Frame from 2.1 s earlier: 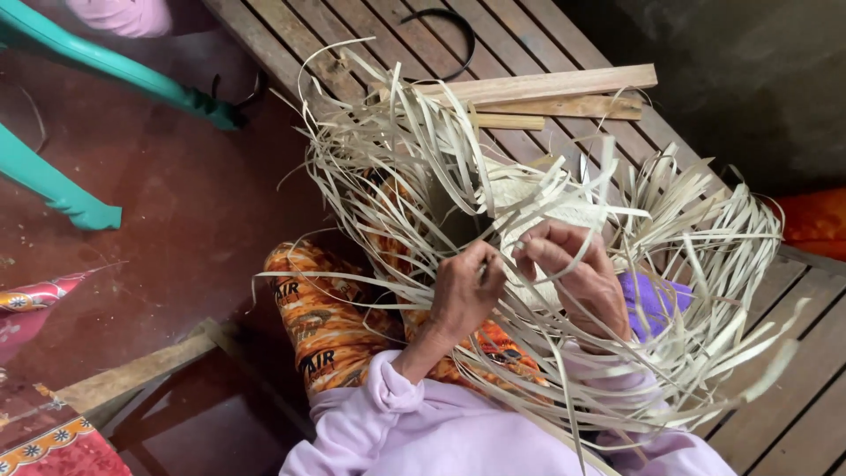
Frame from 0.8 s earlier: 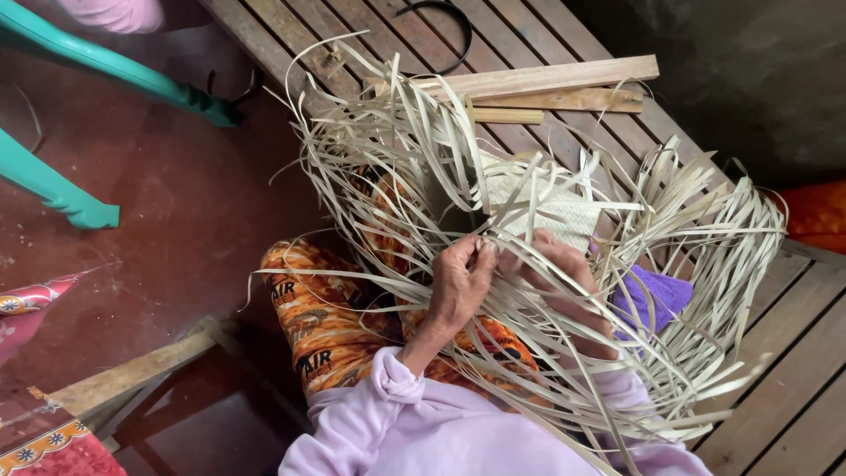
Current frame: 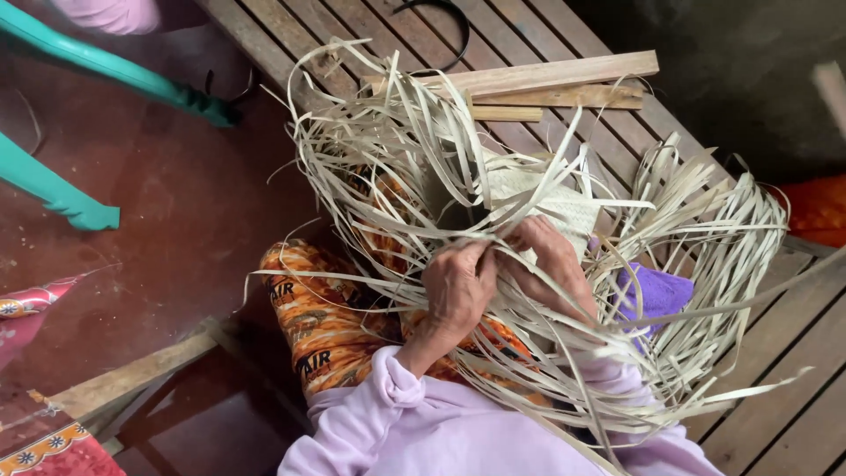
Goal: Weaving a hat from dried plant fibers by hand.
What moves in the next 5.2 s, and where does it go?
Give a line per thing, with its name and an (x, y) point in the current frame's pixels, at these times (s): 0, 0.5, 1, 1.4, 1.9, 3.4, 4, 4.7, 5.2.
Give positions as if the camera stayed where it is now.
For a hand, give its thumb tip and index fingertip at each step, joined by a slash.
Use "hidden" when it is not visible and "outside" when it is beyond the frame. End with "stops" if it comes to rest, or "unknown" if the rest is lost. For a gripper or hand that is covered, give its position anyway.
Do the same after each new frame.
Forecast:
partly woven straw hat: (516, 212) (517, 205) (520, 216) (516, 246) (502, 253) (513, 248) (510, 236) (517, 233) (513, 228)
left hand: (491, 250)/(493, 253) (496, 245)/(494, 259) (503, 236)/(486, 256) (481, 265)/(475, 287) (343, 264)/(356, 270) (450, 299)/(460, 310) (468, 288)/(469, 289) (484, 297)/(482, 295) (470, 279)/(485, 281)
right hand: (496, 256)/(500, 244) (521, 277)/(538, 273) (578, 308)/(567, 294) (575, 260)/(543, 231) (513, 282)/(515, 238) (478, 324)/(467, 288) (488, 311)/(483, 304) (480, 281)/(474, 272) (485, 282)/(482, 265)

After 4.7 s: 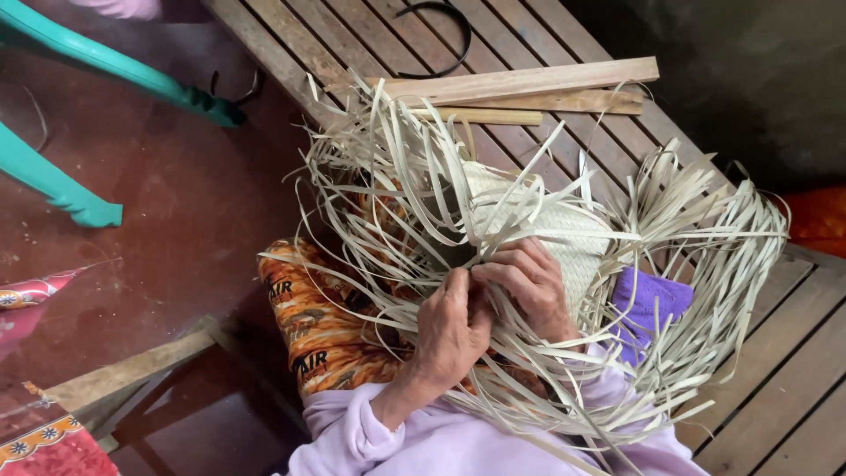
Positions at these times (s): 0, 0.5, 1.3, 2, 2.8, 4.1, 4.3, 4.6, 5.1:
left hand: (482, 297)/(480, 294) (469, 278)/(483, 280) (476, 282)/(484, 284) (476, 275)/(488, 281) (478, 275)/(488, 281) (476, 250)/(478, 262) (478, 248)/(484, 261) (485, 254)/(480, 269) (465, 274)/(478, 267)
right hand: (477, 278)/(472, 270) (482, 280)/(480, 263) (489, 263)/(493, 259) (492, 271)/(490, 262) (492, 272)/(482, 260) (738, 319)/(711, 328) (719, 300)/(718, 302) (601, 335)/(605, 336) (499, 273)/(502, 285)

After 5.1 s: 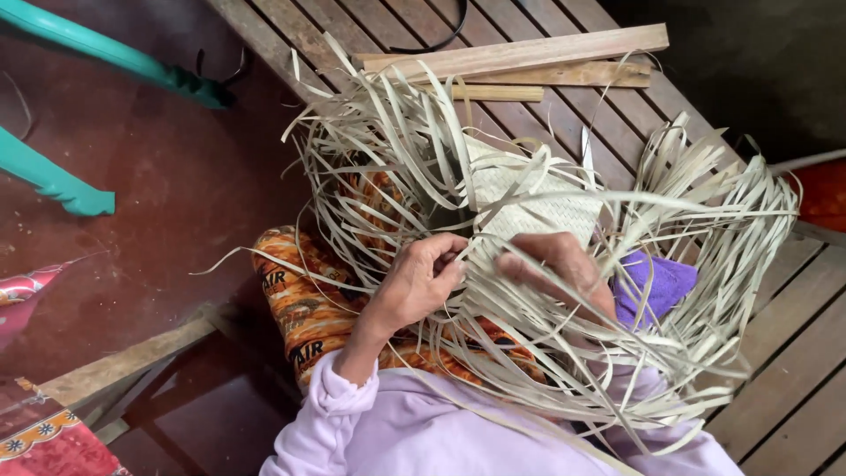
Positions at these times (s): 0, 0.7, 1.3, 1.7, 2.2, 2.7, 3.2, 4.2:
partly woven straw hat: (516, 214) (540, 237) (531, 244) (524, 236) (520, 230) (523, 226) (529, 228) (518, 219)
left hand: (460, 265)/(474, 257) (407, 281)/(437, 244) (269, 207)/(277, 184) (405, 263)/(406, 219) (481, 263)/(489, 268) (480, 275)/(490, 273) (496, 271)/(497, 280) (493, 273)/(496, 276)
right hand: (495, 264)/(499, 275) (571, 285)/(562, 298) (537, 300)/(529, 311) (521, 289)/(518, 300) (518, 278)/(528, 255) (502, 278)/(491, 276) (514, 301)/(505, 295) (500, 262)/(494, 248)

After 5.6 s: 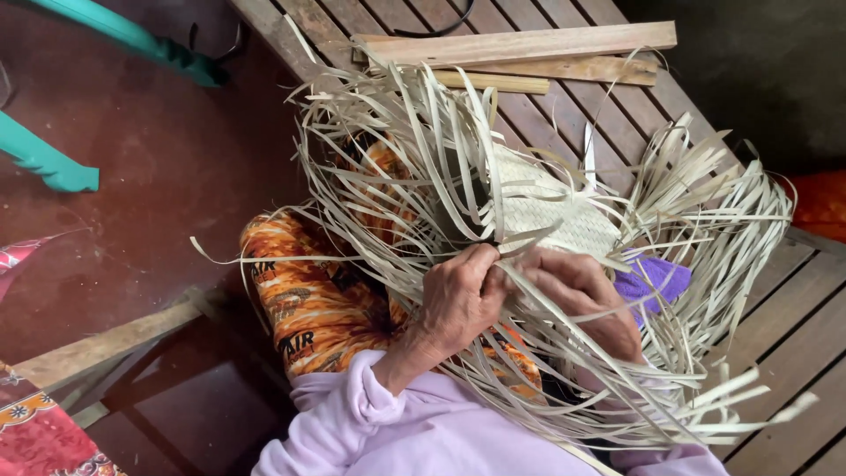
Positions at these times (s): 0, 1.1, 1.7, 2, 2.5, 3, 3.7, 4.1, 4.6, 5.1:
left hand: (491, 269)/(497, 268) (507, 251)/(494, 270) (485, 265)/(475, 273) (386, 267)/(400, 264) (473, 255)/(467, 244) (473, 250)/(481, 259) (485, 246)/(490, 250) (487, 256)/(495, 255) (487, 259)/(491, 269) (483, 258)/(494, 256)
right hand: (522, 275)/(511, 296) (496, 305)/(486, 305) (530, 279)/(521, 264) (501, 279)/(499, 269) (502, 279)/(499, 273) (513, 262)/(505, 242) (505, 262)/(499, 264) (513, 257)/(500, 258) (514, 232)/(507, 228) (500, 236)/(502, 226)

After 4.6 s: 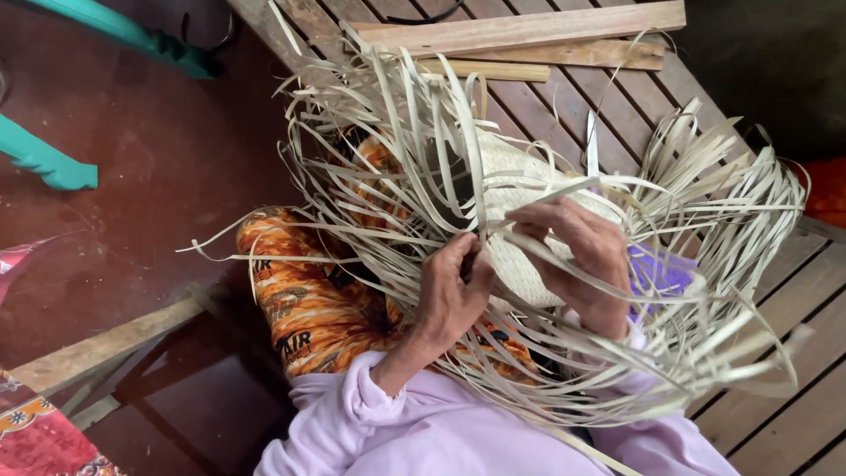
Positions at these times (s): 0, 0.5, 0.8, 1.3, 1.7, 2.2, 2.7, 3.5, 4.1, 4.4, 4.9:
partly woven straw hat: (522, 209) (522, 204) (524, 206) (519, 204) (514, 203) (510, 201) (515, 211) (513, 265) (499, 257) (497, 265) (471, 237)
left hand: (484, 260)/(488, 270) (479, 259)/(492, 256) (484, 257)/(496, 253) (478, 245)/(487, 256) (479, 249)/(480, 264) (482, 235)/(472, 226) (472, 247)/(478, 245) (472, 237)/(467, 266) (446, 267)/(448, 280) (442, 267)/(447, 277) (425, 270)/(432, 274)
right hand: (510, 234)/(502, 230) (496, 237)/(498, 227) (494, 235)/(493, 234) (502, 241)/(502, 246) (508, 276)/(504, 278) (485, 241)/(475, 224) (479, 270)/(492, 259) (585, 380)/(574, 371) (563, 269)/(539, 269) (606, 315)/(580, 293) (454, 255)/(429, 242)

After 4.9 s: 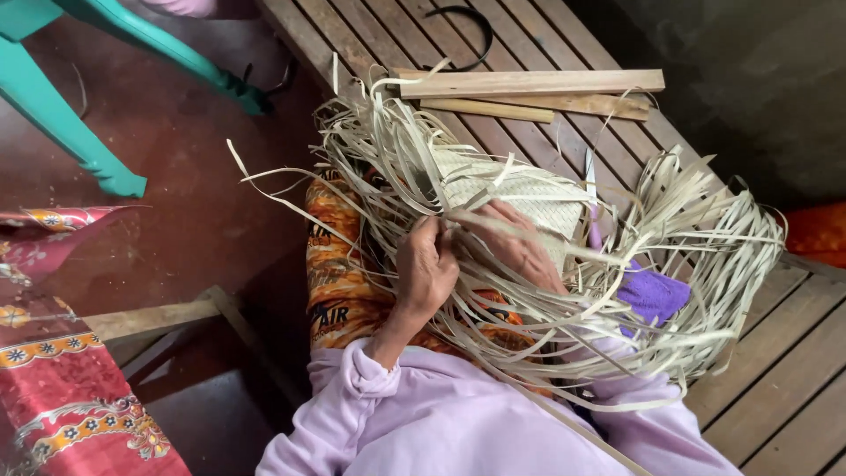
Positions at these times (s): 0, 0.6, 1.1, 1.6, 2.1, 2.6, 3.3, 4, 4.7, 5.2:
partly woven straw hat: (489, 209) (482, 189) (487, 183) (489, 185) (486, 185) (487, 185) (486, 183) (489, 187) (485, 182) (486, 179)
left hand: (449, 234)/(455, 239) (447, 230)/(457, 229) (460, 218)/(474, 226) (467, 223)/(472, 224) (461, 216)/(473, 228) (463, 216)/(472, 234) (460, 207)/(475, 219) (460, 207)/(466, 228) (459, 205)/(472, 209) (463, 213)/(469, 225)
right hand: (473, 228)/(454, 213) (465, 234)/(458, 227) (465, 227)/(463, 222) (450, 186)/(447, 191) (473, 178)/(472, 175) (485, 197)/(482, 199) (468, 193)/(469, 193) (511, 198)/(506, 196) (452, 214)/(459, 209) (452, 218)/(457, 218)

